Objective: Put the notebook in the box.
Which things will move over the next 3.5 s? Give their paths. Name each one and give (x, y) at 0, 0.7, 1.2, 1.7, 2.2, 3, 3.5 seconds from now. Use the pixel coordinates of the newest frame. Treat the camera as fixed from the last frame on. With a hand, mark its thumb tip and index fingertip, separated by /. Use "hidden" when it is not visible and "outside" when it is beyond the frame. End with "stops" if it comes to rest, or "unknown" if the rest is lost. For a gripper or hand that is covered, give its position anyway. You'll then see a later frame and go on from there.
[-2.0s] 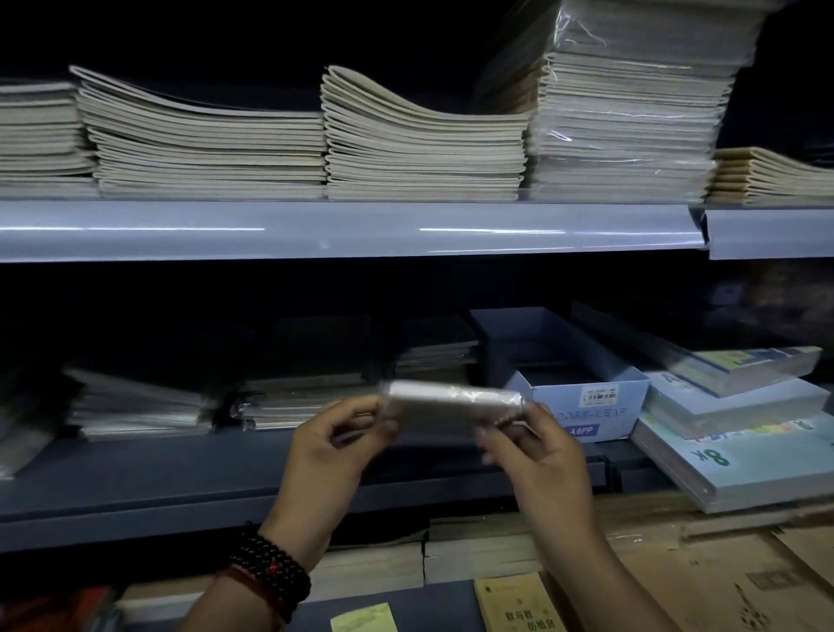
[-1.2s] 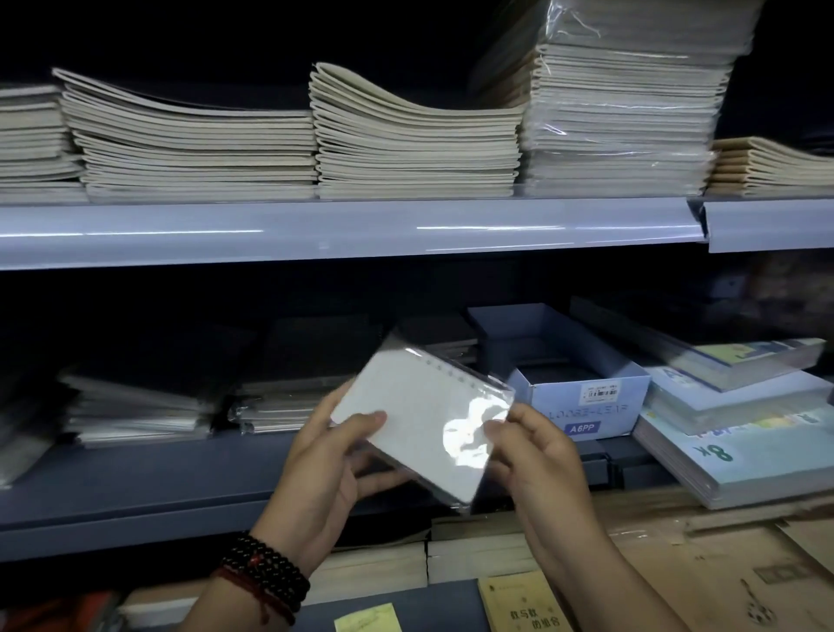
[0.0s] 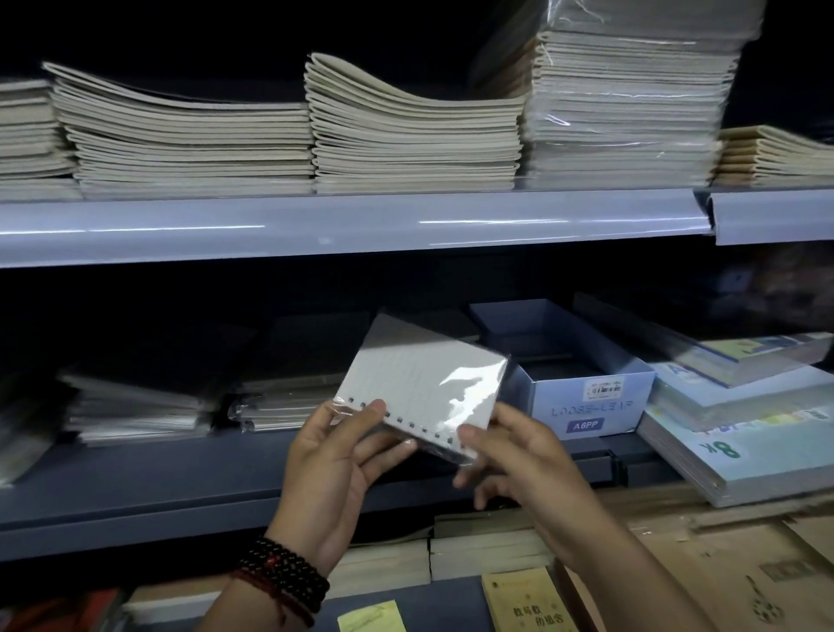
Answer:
small white wrapped spiral notebook: (422, 384) (575, 326) (599, 352) (572, 359) stops
small white wrapped spiral notebook: (440, 324) (440, 324) (440, 324) (440, 324) (446, 345) (415, 408) (439, 430)
left hand: (382, 408)/(381, 393) (517, 342)/(513, 347) (561, 352)/(518, 386) (432, 349)/(418, 325) (417, 375)/(408, 381) (381, 421)/(375, 398) (366, 420)/(387, 409)
right hand: (461, 434)/(453, 415) (622, 330)/(624, 332) (619, 353)/(629, 384) (571, 333)/(570, 346) (497, 348)/(478, 376) (459, 420)/(456, 411) (478, 416)/(472, 405)

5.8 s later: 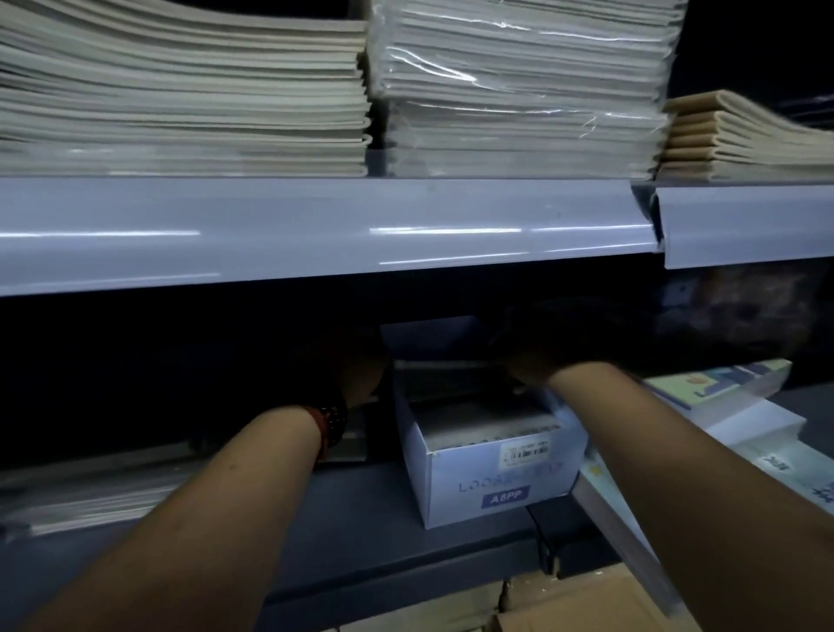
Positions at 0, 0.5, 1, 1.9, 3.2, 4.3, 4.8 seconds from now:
small white wrapped spiral notebook: (311, 379) (311, 379) (308, 349) (217, 573) (239, 493) (480, 423) (480, 423)

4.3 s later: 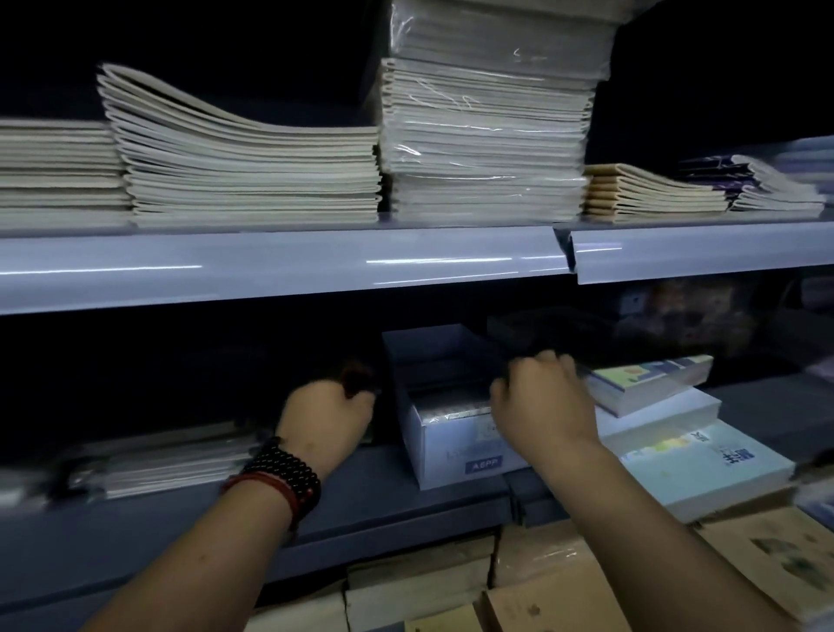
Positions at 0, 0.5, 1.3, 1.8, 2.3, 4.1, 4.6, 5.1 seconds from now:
small white wrapped spiral notebook: hidden (331, 382) (306, 384) (317, 485) (327, 490) (436, 357) (444, 370) (444, 370)
small white wrapped spiral notebook: hidden hidden hidden hidden hidden hidden (337, 398) (340, 356)
left hand: (363, 385)/(355, 413) (298, 367)/(306, 381) (255, 403)/(251, 409) (257, 496)/(269, 470) (232, 493)/(260, 489) (382, 343)/(379, 354) unknown
right hand: (501, 372)/(512, 391) (342, 379)/(342, 357) (342, 421)/(350, 396) (349, 486)/(336, 481) (358, 484)/(349, 455) (478, 355)/(488, 348) unknown

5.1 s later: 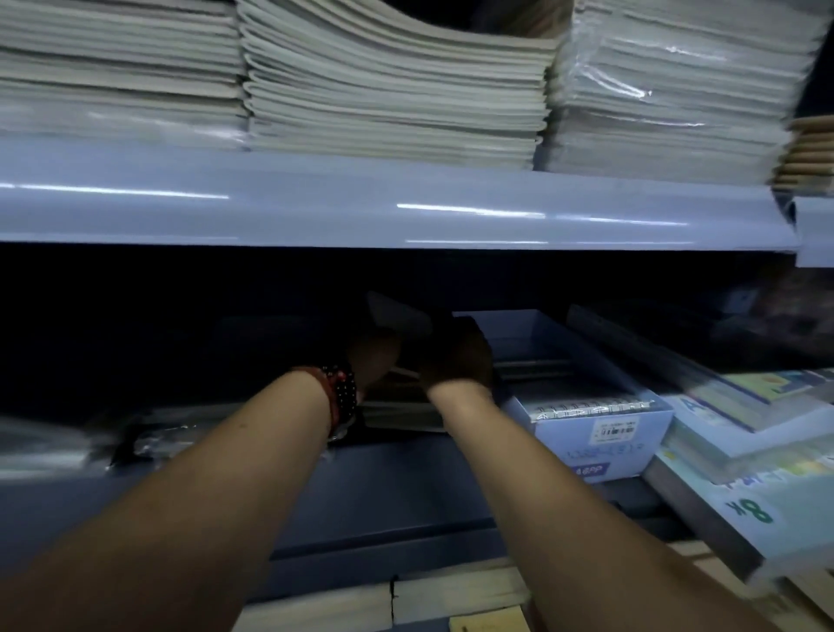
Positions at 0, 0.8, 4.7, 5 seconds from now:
small white wrapped spiral notebook: (401, 332) (399, 441) (528, 345) (528, 345)
small white wrapped spiral notebook: hidden hidden (402, 380) (408, 337)
left hand: (391, 336)/(401, 335) (333, 482)/(347, 472) unknown
right hand: (423, 334)/(437, 327) (454, 462)/(469, 422) unknown

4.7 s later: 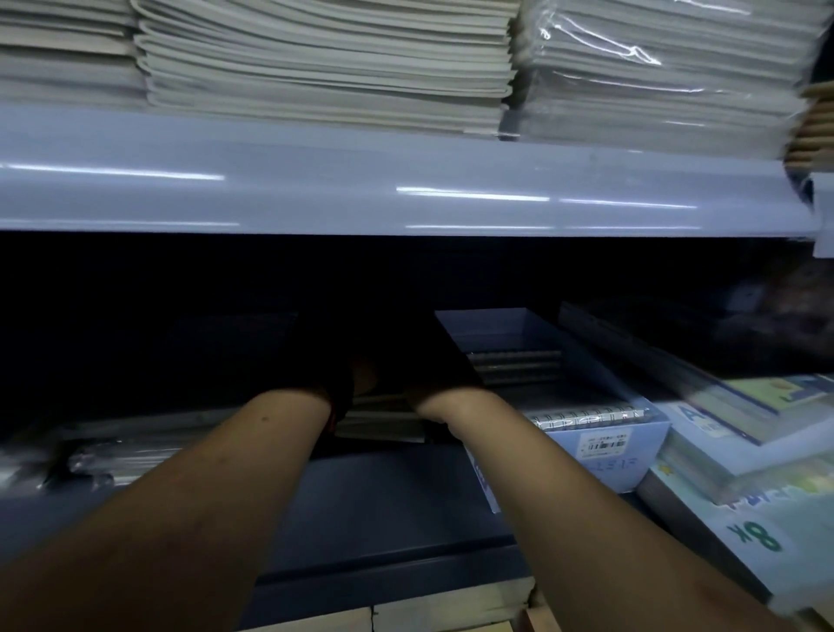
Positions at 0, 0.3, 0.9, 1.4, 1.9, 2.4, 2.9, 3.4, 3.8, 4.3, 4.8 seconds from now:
small white wrapped spiral notebook: (386, 384) (391, 339) (375, 441) (379, 471) (332, 444) (356, 428) (492, 376) (559, 392) (569, 400) stops
small white wrapped spiral notebook: hidden hidden hidden hidden hidden hidden hidden hidden hidden (389, 385) (394, 369)

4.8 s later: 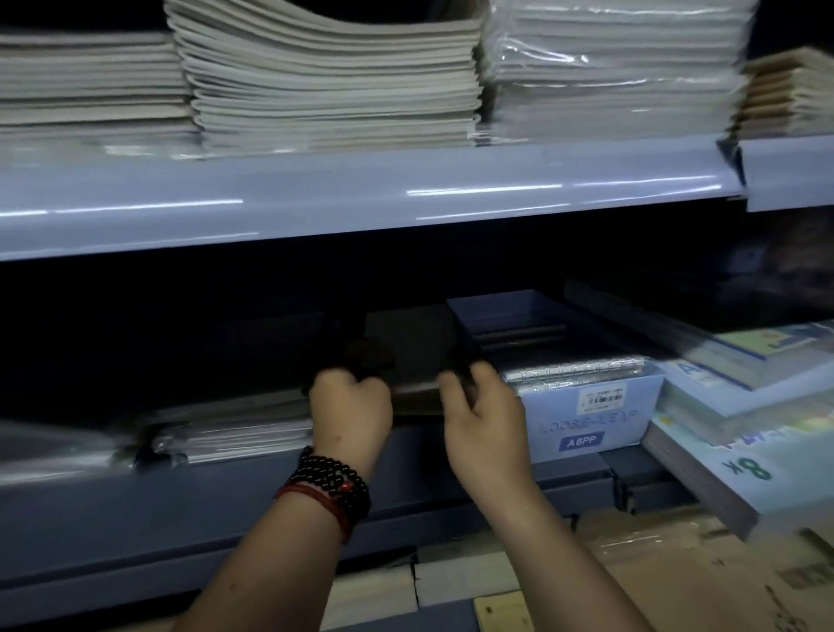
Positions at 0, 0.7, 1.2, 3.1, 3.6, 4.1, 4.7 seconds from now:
small white wrapped spiral notebook: (410, 349) (392, 425) (385, 444) (507, 311) (514, 313) stops
small white wrapped spiral notebook: hidden hidden hidden hidden (419, 403) (416, 384) (412, 359)
left hand: (362, 387)/(370, 403) (338, 437)/(343, 412) (314, 431)/(339, 416) (454, 329)/(453, 326) unknown
right hand: (446, 373)/(445, 396) (444, 438)/(445, 418) (439, 451)/(430, 435) (567, 306)/(577, 315) unknown

